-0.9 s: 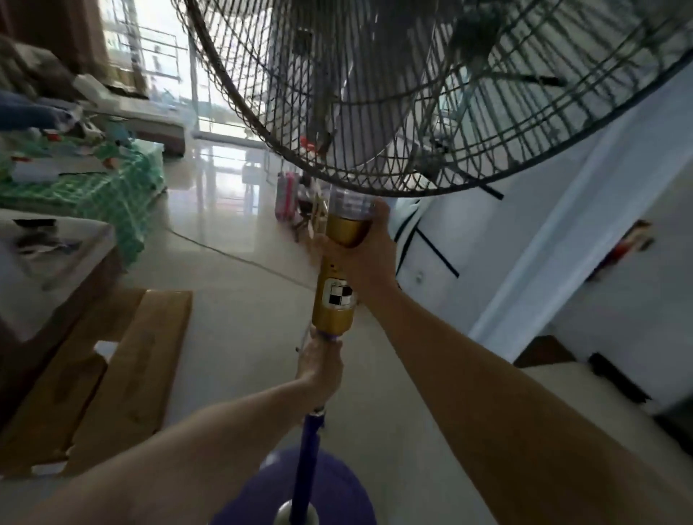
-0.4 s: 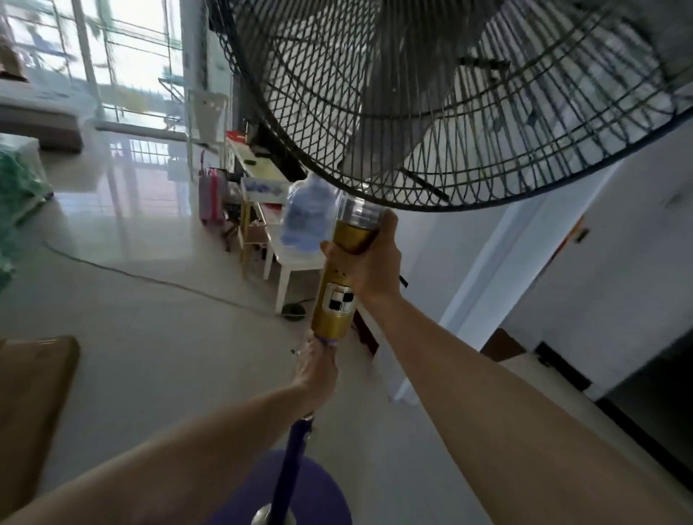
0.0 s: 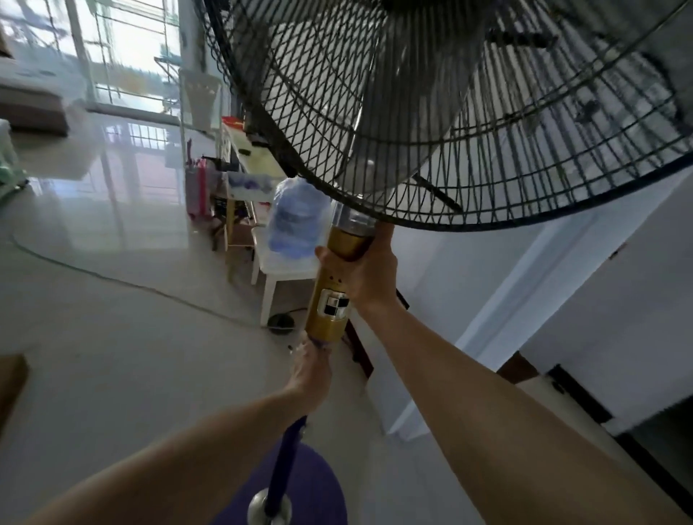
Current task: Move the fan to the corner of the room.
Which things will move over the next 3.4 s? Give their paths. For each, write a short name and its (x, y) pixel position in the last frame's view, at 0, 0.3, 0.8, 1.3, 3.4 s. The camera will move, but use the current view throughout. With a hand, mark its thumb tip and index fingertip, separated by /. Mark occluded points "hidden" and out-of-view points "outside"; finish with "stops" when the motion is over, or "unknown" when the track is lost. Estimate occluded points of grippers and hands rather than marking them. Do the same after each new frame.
pedestal fan with gold column and purple base: (337, 286) (350, 248) (361, 239) (355, 263) (357, 266)
left hand: (319, 346)/(316, 337) (336, 288)/(333, 284) (351, 267)/(349, 263) (348, 284)/(350, 281) (330, 316)/(331, 317)
right hand: (316, 249)/(363, 219) (337, 214)/(358, 197) (353, 212)/(368, 204) (347, 249)/(359, 243) (352, 291)/(343, 293)

